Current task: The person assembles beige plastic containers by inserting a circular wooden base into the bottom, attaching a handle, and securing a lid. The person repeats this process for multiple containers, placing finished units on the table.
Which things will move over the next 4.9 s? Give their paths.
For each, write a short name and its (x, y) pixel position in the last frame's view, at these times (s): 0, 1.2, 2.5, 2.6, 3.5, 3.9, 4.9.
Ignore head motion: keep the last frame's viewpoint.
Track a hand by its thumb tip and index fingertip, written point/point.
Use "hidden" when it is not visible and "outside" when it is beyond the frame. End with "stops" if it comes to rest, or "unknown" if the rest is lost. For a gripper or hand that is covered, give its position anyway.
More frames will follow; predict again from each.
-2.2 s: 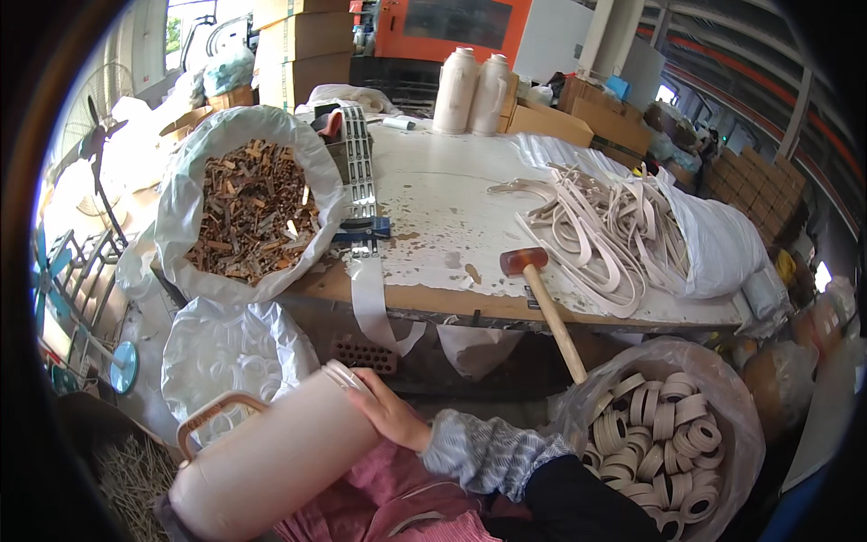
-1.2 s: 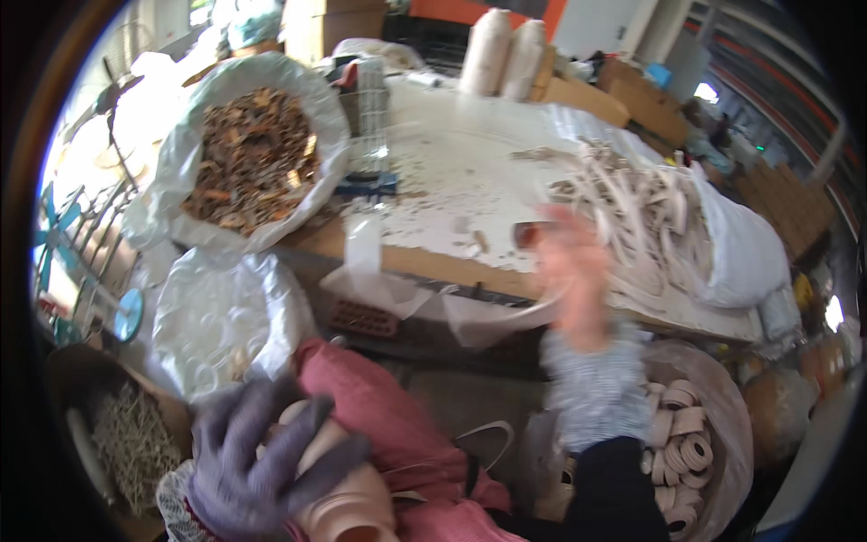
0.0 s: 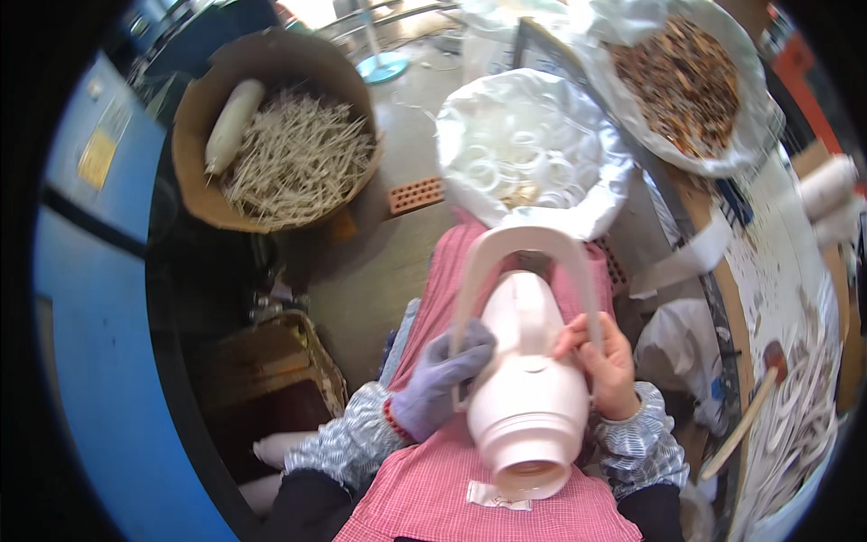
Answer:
beige plastic flask shell: (526, 386) (762, 235) (806, 148) stops
beige plastic flask shell: (282, 449) hidden hidden hidden (308, 458) (307, 461) (321, 198)
beige U-shaped carry handle: (528, 238) (717, 316) hidden hidden hidden hidden hidden
left hand: (485, 351)/(490, 349) (557, 211)/(613, 235) (696, 273)/(716, 256) (695, 274)/(712, 258) (327, 451)/(315, 442) (350, 444)/(339, 434) (192, 227)/(178, 224)
right hand: (581, 344)/(572, 325) (830, 265)/(840, 246) (720, 228)/(732, 214) (732, 219)/(742, 209) (731, 215)/(737, 207) (741, 224)/(743, 218) (615, 275)/(625, 269)

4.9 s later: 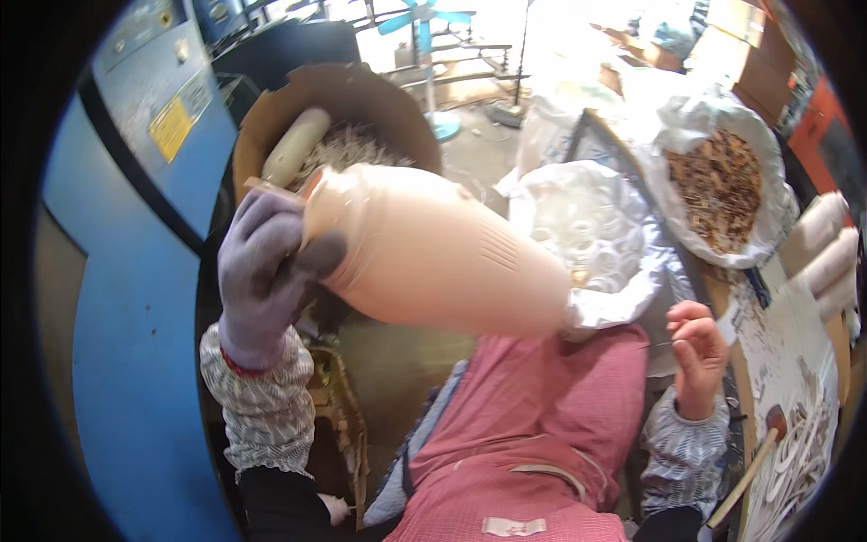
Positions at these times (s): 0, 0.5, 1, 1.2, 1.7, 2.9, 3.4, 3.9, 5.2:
beige plastic flask shell: (433, 253) (565, 353) (564, 354) (565, 354) (563, 354) (475, 142) (622, 289) (634, 299) (617, 308)
small dark label sticker: hidden (568, 359) (566, 342) (571, 337) (570, 343) hidden hidden hidden hidden
translucent plastic ring: hidden hidden hidden hidden hidden (604, 252) (610, 255) (741, 312) (671, 349)
left hand: (337, 249)/(313, 240) (555, 296)/(555, 250) (566, 312)/(572, 266) (558, 336)/(575, 264) (564, 308)/(565, 247) (384, 127)/(376, 88) (641, 310)/(672, 283) (699, 341)/(728, 268) (665, 373)/(714, 311)
right hand: (671, 346)/(676, 342) (585, 353)/(587, 354) (580, 339)/(584, 339) (582, 337)/(586, 337) (602, 321)/(611, 316) (606, 261)/(609, 251) (612, 261)/(612, 260) (752, 310)/(741, 317) (665, 357)/(662, 349)

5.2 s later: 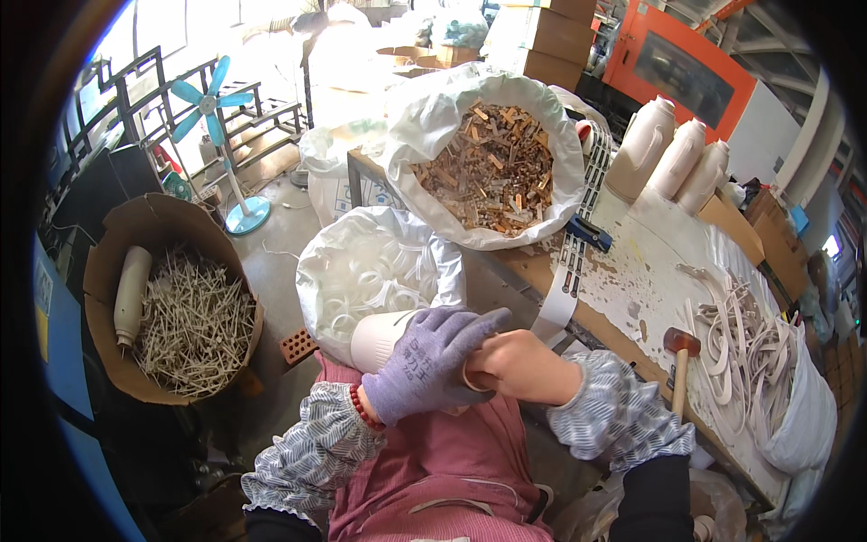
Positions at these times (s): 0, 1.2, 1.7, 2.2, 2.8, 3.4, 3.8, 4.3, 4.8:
beige plastic flask shell: (413, 348) (377, 331) (396, 333) (398, 338) (396, 330) (360, 341) (427, 443) (476, 456) (432, 468)
translucent plastic ring: (477, 369) (360, 327) (406, 333) (431, 348) (443, 325) hidden hidden hidden hidden
copper-colored handle trim: hidden hidden hidden hidden hidden hidden hidden (505, 216) (422, 403)
left hand: (480, 395)/(498, 317) (374, 370)/(369, 350) (421, 376)/(410, 355) (421, 394)/(429, 378) (421, 384)/(422, 369) (253, 307)/(256, 314) (327, 440)/(317, 430) (427, 426)/(428, 416) (400, 424)/(409, 411)
right hand: (474, 380)/(466, 373) (507, 223)/(515, 223) (439, 356)/(438, 354) (457, 373)/(465, 371) (472, 357)/(473, 351) (522, 218)/(526, 217) (503, 224)/(507, 223) (500, 216)/(506, 215) (440, 409)/(435, 394)

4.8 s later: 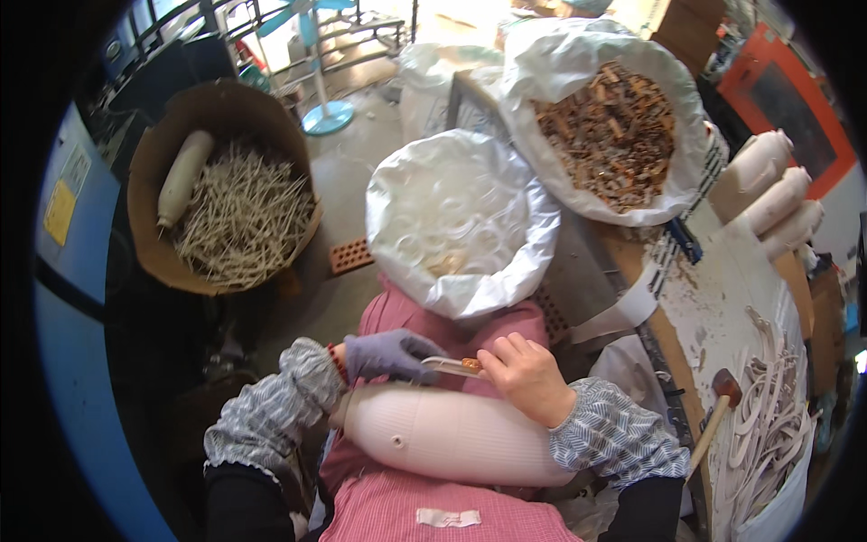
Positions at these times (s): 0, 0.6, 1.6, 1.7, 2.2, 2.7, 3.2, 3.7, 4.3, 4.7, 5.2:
beige plastic flask shell: (454, 434) (452, 439) (458, 410) (457, 413) (428, 408) (428, 411) (500, 417) (626, 375) (617, 381) (575, 332) (537, 331)
red-headed wooden mallet: (713, 417) (713, 417) (713, 417) (713, 417) (713, 417) (713, 417) (713, 417) (715, 386) (699, 348) (716, 394) (716, 394)
copper-colored handle trim: (469, 363) (451, 369) hidden hidden hidden hidden hidden (666, 329) (656, 334) (618, 280) (567, 265)
copper-colored handle trim: hidden hidden (632, 161) (621, 164) (423, 442) (420, 447) hidden hidden hidden hidden hidden
left hand: (439, 378)/(450, 365) (439, 381)/(450, 369) (411, 438)/(435, 409) (410, 444)/(432, 414) (401, 457)/(408, 422) (402, 464)/(409, 428) (432, 407)/(450, 360) (576, 288)/(598, 266) (582, 267)/(593, 259) (543, 238)/(563, 217) (467, 244)/(482, 236)
right hand: (486, 374)/(486, 357) (469, 380)/(466, 362) (630, 174)/(630, 169) (618, 179)/(617, 172) (437, 455)/(440, 444) (434, 467)/(437, 453) (528, 431)/(536, 399) (711, 388)/(734, 377) (681, 346)/(690, 335) (686, 504)/(692, 504) outside

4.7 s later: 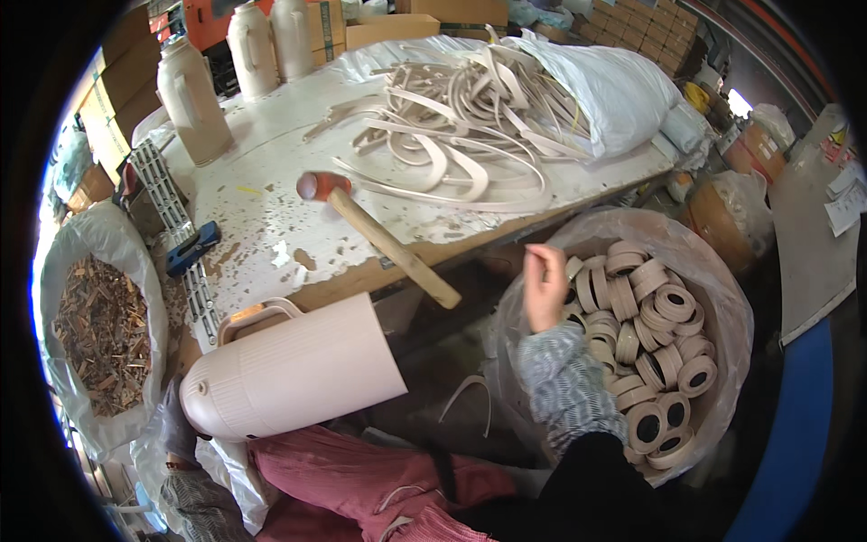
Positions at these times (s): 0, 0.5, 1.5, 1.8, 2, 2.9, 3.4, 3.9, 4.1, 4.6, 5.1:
beige plastic flask shell: (291, 373) (286, 415) outside outside outside outside outside outside outside outside outside
beige U-shaped carry handle: hidden hidden hidden hidden hidden hidden hidden (374, 149) (361, 115) (181, 445) (217, 511)
round beige base cap: hidden (573, 314) (255, 488) (242, 523) outside outside hidden hidden hidden hidden hidden
copper-colored handle trim: (247, 313) (226, 373) outside hidden hidden hidden (227, 538) hidden hidden hidden hidden
left hand: (199, 401)/(183, 374) (210, 472)/(202, 456) outside outside outside outside unknown
right hand: (525, 257)/(529, 248) (572, 332)/(578, 311) (274, 495)/(254, 481) outside/(258, 541) outside outside (280, 455)/(272, 446) (388, 169)/(390, 164) (357, 155)/(348, 149) (249, 468)/(238, 462) (269, 525)/(281, 523)

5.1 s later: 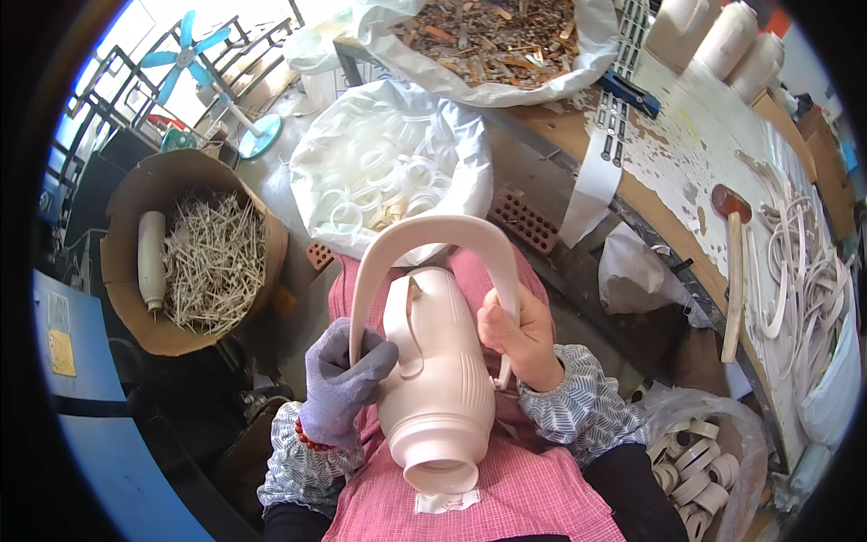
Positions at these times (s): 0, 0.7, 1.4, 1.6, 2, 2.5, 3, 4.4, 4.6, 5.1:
beige plastic flask shell: (433, 383) (422, 396) (420, 380) (384, 376) (386, 360) (608, 102) (739, 34) stops
beige plastic flask shell: hidden outside hidden hidden hidden hidden hidden (360, 519) (313, 519) (412, 323)
beige U-shaped carry handle: (436, 229) (412, 242) (382, 213) (353, 176) (336, 172) (575, 212) hidden hidden hidden hidden
left hand: (388, 347)/(381, 349) (402, 346)/(412, 351) (357, 326)/(371, 322) (310, 292)/(335, 298) (301, 286)/(324, 282) (313, 306)/(314, 295) (339, 314)/(348, 299) (342, 532)/outside (309, 505)/(301, 511) (322, 352)/(310, 356)
right hand: (487, 310)/(483, 317) (490, 316)/(478, 312) (485, 281)/(450, 297) (451, 267)/(414, 274) (420, 265)/(395, 261) (703, 108)/(707, 68) (670, 123)/(678, 101) (510, 147)/(499, 140) (463, 193)/(449, 191) (485, 227)/(473, 186)

